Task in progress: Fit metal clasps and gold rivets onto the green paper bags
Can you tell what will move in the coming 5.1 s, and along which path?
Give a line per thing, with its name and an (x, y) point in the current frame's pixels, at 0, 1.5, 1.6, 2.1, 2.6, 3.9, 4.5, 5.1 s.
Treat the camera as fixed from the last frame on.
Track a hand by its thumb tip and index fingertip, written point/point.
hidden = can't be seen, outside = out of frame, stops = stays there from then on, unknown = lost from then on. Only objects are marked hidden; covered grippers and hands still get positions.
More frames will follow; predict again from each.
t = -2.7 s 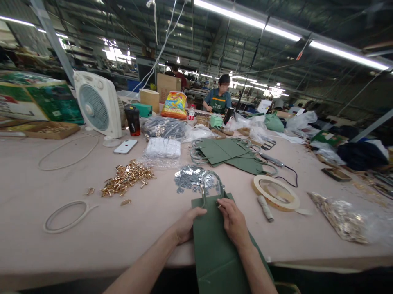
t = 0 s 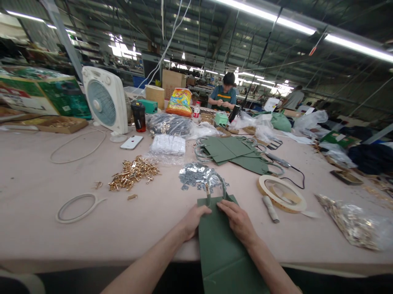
green paper bag with handle and beige backing: (226, 247) (227, 247) (226, 247) (226, 245) (226, 244) (223, 239) (223, 248) (220, 230)
left hand: (211, 211)/(215, 208) (211, 212)/(215, 209) (211, 211)/(215, 209) (210, 208)/(213, 209) (210, 210)/(213, 209) (209, 204)/(205, 204) (201, 208)/(203, 198) (202, 203)/(204, 197)
right hand: (228, 211)/(216, 204) (227, 211)/(215, 203) (226, 210)/(215, 202) (226, 211)/(215, 202) (227, 214)/(215, 204) (224, 213)/(219, 205) (224, 216)/(220, 209) (220, 180)/(218, 175)

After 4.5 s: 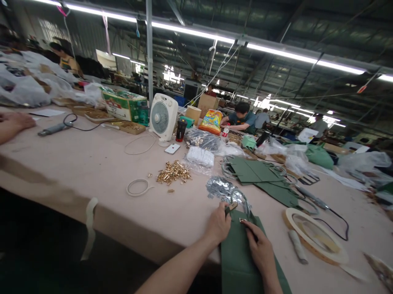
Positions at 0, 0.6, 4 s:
green paper bag with handle and beige backing: (244, 257) (244, 238) (257, 241)
left hand: (228, 214)/(230, 207) (229, 210)/(230, 206) (231, 195)/(231, 196)
right hand: (248, 230)/(243, 223) (249, 194)/(245, 191) (237, 187)/(234, 186)

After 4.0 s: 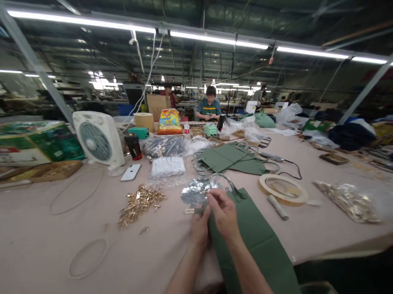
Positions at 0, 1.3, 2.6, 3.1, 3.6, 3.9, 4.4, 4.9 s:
green paper bag with handle and beige backing: (249, 245) (239, 238) (221, 222) (243, 240) (247, 242) (238, 237) (243, 239) (246, 241)
small gold rivet: (144, 230) (144, 230) (144, 230) hidden hidden hidden hidden (212, 214)
square gold metal clasp: hidden (216, 208) (219, 218) (224, 209) (216, 216) (211, 220) hidden hidden
left hand: (210, 204)/(211, 201) (209, 206)/(212, 202) (193, 211)/(187, 201) (214, 208)/(214, 208) (204, 206)/(213, 209) (205, 206)/(209, 204) (212, 207)/(211, 202) (210, 206)/(210, 205)
right hand: (210, 197)/(207, 196) (217, 213)/(216, 208) (164, 244)/(163, 231) (140, 247)/(144, 240) (204, 202)/(199, 200) (218, 209)/(215, 201) (216, 211)/(214, 205) (216, 212)/(214, 210)

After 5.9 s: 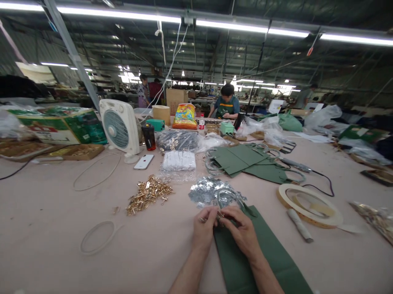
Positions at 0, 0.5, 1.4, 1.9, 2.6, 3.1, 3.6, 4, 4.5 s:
green paper bag with handle and beige backing: (253, 255) (257, 257) (251, 263) (249, 261) (251, 264) (250, 264) (250, 263) (248, 263) (247, 261)
left hand: (216, 209)/(219, 211) (221, 211)/(222, 213) (230, 193)/(233, 191) (250, 209)/(250, 210) (256, 204)/(256, 201) (254, 227)/(241, 209) (253, 227)/(241, 208) (253, 217)/(244, 210) (250, 208)/(246, 212)
right hand: (223, 220)/(221, 213) (225, 217)/(219, 210) (268, 214)/(264, 211) (269, 216)/(265, 215) (262, 214)/(259, 213) stops

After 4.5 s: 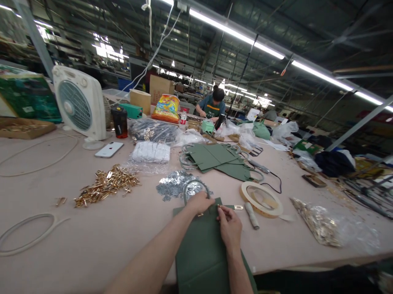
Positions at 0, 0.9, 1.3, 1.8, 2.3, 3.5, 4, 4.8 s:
green paper bag with handle and beige backing: (202, 249) (203, 248) (205, 253) (205, 259) (205, 257) outside outside (203, 273)
square gold metal clasp: (200, 214) (198, 215) (201, 212) (204, 212) (205, 212) (244, 254) hidden hidden
right hand: (221, 208)/(219, 208) (217, 209)/(226, 198) (220, 209)/(226, 201) (224, 209)/(229, 202) (225, 210)/(230, 202) unknown

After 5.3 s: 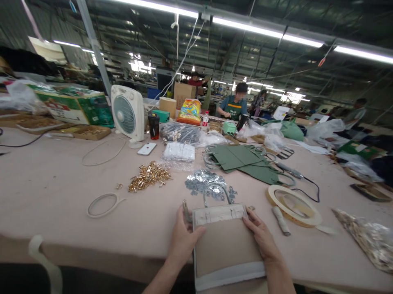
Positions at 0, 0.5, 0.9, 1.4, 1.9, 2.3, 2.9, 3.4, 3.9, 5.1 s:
green paper bag with handle and beige backing: (227, 253) (226, 253) (227, 252) (225, 238) (220, 239) (217, 248) (224, 241) (226, 252) stops
small silver metal washer: hidden hidden hidden hidden hidden hidden (232, 184) (243, 205) (241, 209) (236, 213)
left hand: (204, 226)/(188, 205) (184, 218)/(182, 207) (220, 225)/(220, 212) (219, 220)/(217, 211) (219, 221)/(217, 211) (219, 221)/(218, 210) (218, 219)/(218, 210) (227, 222)/(234, 213) (237, 218)/(234, 215) (237, 221)/(234, 215)
right hand: (246, 216)/(240, 205) (242, 215)/(241, 203) (237, 215)/(237, 206) (241, 210)/(241, 204) (221, 188)/(220, 190) (224, 188)/(223, 188) (235, 182)/(233, 183) (246, 207)/(242, 203) (244, 207)/(242, 205) (238, 211)/(236, 212)

